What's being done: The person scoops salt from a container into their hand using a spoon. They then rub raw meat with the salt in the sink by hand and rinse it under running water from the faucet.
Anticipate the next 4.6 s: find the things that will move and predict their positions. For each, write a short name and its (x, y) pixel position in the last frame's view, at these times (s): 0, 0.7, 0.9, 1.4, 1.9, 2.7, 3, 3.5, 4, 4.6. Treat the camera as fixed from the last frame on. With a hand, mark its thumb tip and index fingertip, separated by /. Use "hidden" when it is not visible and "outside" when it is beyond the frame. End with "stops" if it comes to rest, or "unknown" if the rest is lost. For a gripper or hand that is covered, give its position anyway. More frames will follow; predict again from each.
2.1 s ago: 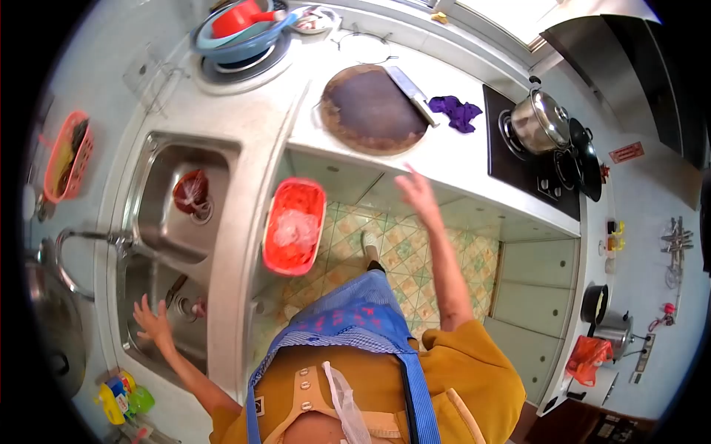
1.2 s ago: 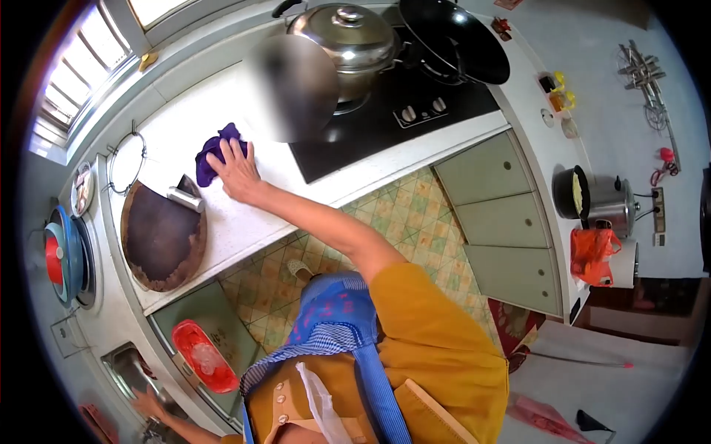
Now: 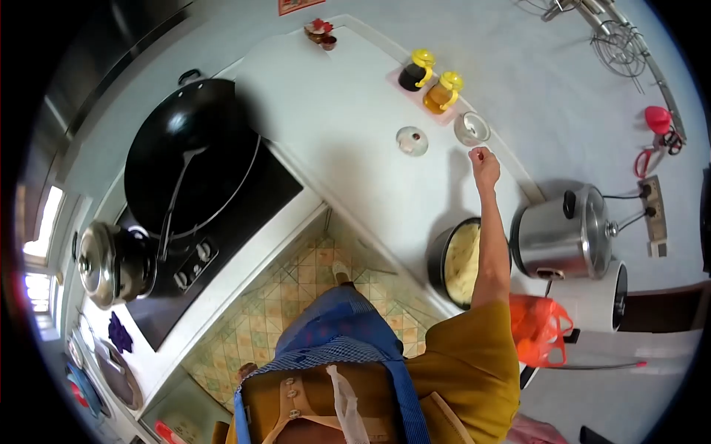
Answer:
small metal spoon: (472, 131) (480, 124) (483, 129) (480, 134) (482, 129) (492, 118) (482, 131) (481, 132) (484, 121) (470, 120)
left hand: (245, 365)/(244, 363) (269, 305)/(269, 304) (276, 300)/(274, 297) (309, 251)/(305, 249) (441, 117)/(451, 126) (464, 115)/(471, 120) (451, 118)/(459, 123) (455, 115)/(463, 121) (458, 114)/(466, 118) (359, 170)/(371, 175)
right hand: (471, 153)/(475, 152) (482, 129)/(483, 128) (489, 132)/(491, 133) (489, 136)/(489, 139) (492, 136)/(489, 139) (505, 129)/(504, 129) (495, 139)/(493, 139) (495, 140)/(491, 140) (495, 126)/(497, 126) (467, 125)/(470, 128)

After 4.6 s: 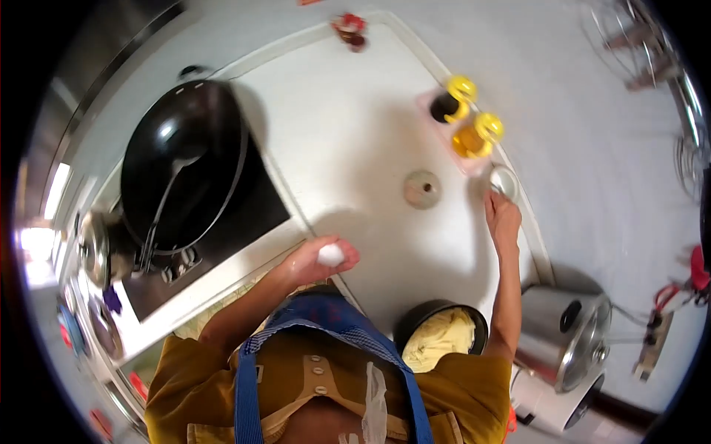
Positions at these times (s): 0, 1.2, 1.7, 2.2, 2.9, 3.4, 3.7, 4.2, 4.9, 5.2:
round ceramic jar lid: (422, 189) (417, 190) (478, 190) (508, 185) (456, 199) hidden hidden hidden hidden hidden
left hand: (335, 237)/(347, 246) (184, 367)/(183, 360) (189, 331)/(191, 323) (194, 325)/(196, 319) (194, 341)/(199, 334) (202, 410)/(202, 405) outside/(216, 443) outside outside outside
right hand: (488, 198)/(491, 200) (415, 184)/(423, 176) (487, 187)/(490, 179) (515, 181)/(519, 177) (458, 197)/(459, 195) (262, 278)/(263, 275) (238, 348)/(243, 346) (163, 384)/(167, 382) (167, 438)/(162, 435) (178, 435)/(171, 433)

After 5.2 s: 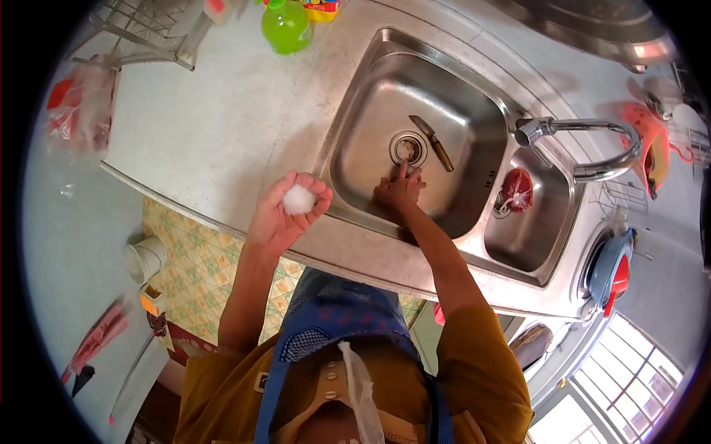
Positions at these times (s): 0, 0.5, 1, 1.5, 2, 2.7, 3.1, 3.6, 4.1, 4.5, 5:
bunch of raw pink meat: (396, 189) (415, 207) (457, 185) (488, 181) (515, 227) (477, 192) (497, 191) (487, 203) (462, 186) (435, 192) (451, 192)
left hand: (290, 171)/(303, 184) (331, 164)/(345, 170) (402, 159)/(418, 163) (472, 160)/(484, 150) (509, 239)/(527, 222) (475, 156)/(500, 170) (510, 185)/(516, 172) (489, 182)/(497, 161) (472, 161)/(484, 175) (442, 152)/(450, 162) (468, 158)/(462, 148)
right hand: (387, 181)/(406, 160) (409, 202)/(409, 188) (460, 187)/(466, 151) (518, 172)/(502, 136) (528, 199)/(532, 171) (459, 175)/(470, 170) (506, 175)/(483, 149) (510, 183)/(496, 175) (440, 175)/(458, 177) (454, 174)/(457, 168) (463, 167)/(448, 149)

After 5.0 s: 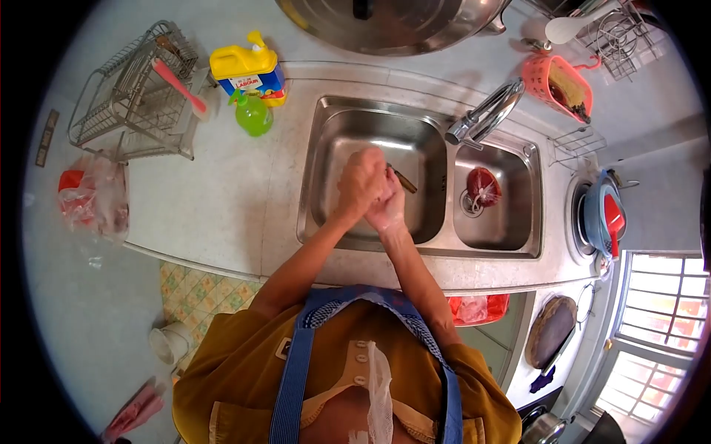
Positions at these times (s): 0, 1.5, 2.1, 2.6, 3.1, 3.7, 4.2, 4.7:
bunch of raw pink meat: (383, 189) (371, 168) (379, 170) (375, 178) (389, 184) (393, 166) (359, 174) (370, 176)
left hand: (384, 162)/(381, 158) (366, 154)/(374, 153) (372, 152)/(372, 148) (368, 156)/(366, 158) (388, 143)/(378, 131) (361, 170)/(369, 173) (347, 154)/(369, 150) (365, 157)/(372, 151)
right hand: (390, 172)/(373, 163) (370, 158)/(372, 150) (384, 150)/(386, 148) (386, 153)/(377, 156) (378, 169)/(365, 162) (366, 160)/(362, 157) (351, 180)/(360, 155) (377, 137)/(367, 144)

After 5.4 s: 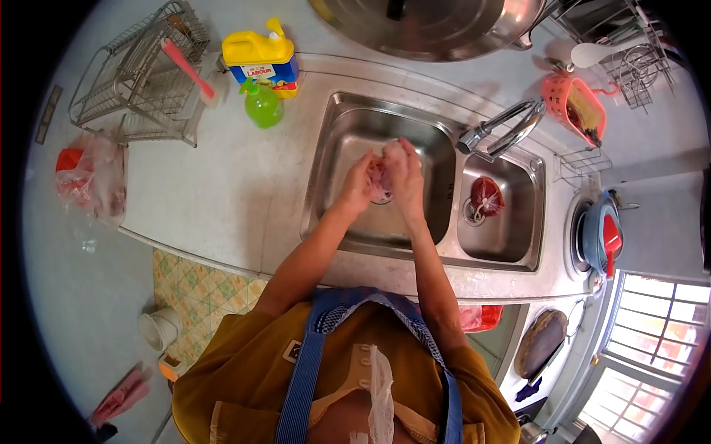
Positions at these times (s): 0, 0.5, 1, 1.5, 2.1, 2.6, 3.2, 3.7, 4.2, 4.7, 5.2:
bunch of raw pink meat: (383, 174) (377, 189) (406, 205) (386, 185) (372, 185) (390, 212) (368, 211) (376, 191) (369, 189) (375, 220) (383, 205)
left hand: (370, 150)/(379, 157) (378, 162)/(380, 171) (402, 196)/(419, 185) (365, 158)/(388, 161) (373, 166)/(384, 165) (415, 193)/(416, 199) (371, 181)/(374, 191) (378, 181)/(382, 179) (360, 141)/(359, 150) (376, 197)/(382, 214) (377, 207)/(379, 210)
right hand: (391, 160)/(405, 140) (378, 162)/(384, 155) (416, 176)/(403, 166) (388, 170)/(382, 163) (355, 178)/(368, 151) (413, 196)/(397, 187) (367, 176)/(364, 164) (369, 188)/(368, 169) (384, 207)/(377, 209) (362, 211)/(361, 207) (367, 204)/(368, 207)

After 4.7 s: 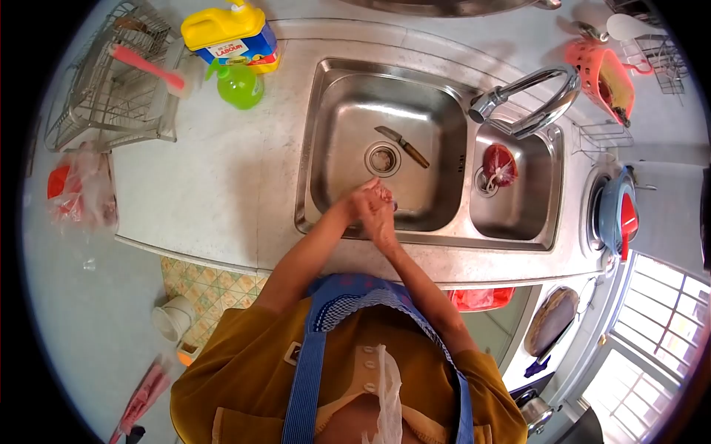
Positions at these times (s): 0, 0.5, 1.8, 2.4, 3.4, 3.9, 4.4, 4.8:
bunch of raw pink meat: (378, 202) (387, 184) (405, 179) (399, 169) (368, 163) (380, 165) (397, 184) (407, 176)
left hand: (378, 174)/(386, 194) (380, 186)/(382, 190) (389, 168)/(392, 175) (383, 166)/(397, 176) (385, 160)/(392, 154) (388, 154)/(387, 161) (418, 191)/(418, 177) (421, 182)/(426, 188)
right hand: (362, 194)/(361, 189) (368, 185)/(369, 188) (439, 156)/(424, 159) (410, 149)/(401, 152) (382, 147)/(385, 138) (377, 174)/(389, 161) (379, 181)/(387, 168) (405, 174)/(404, 173)

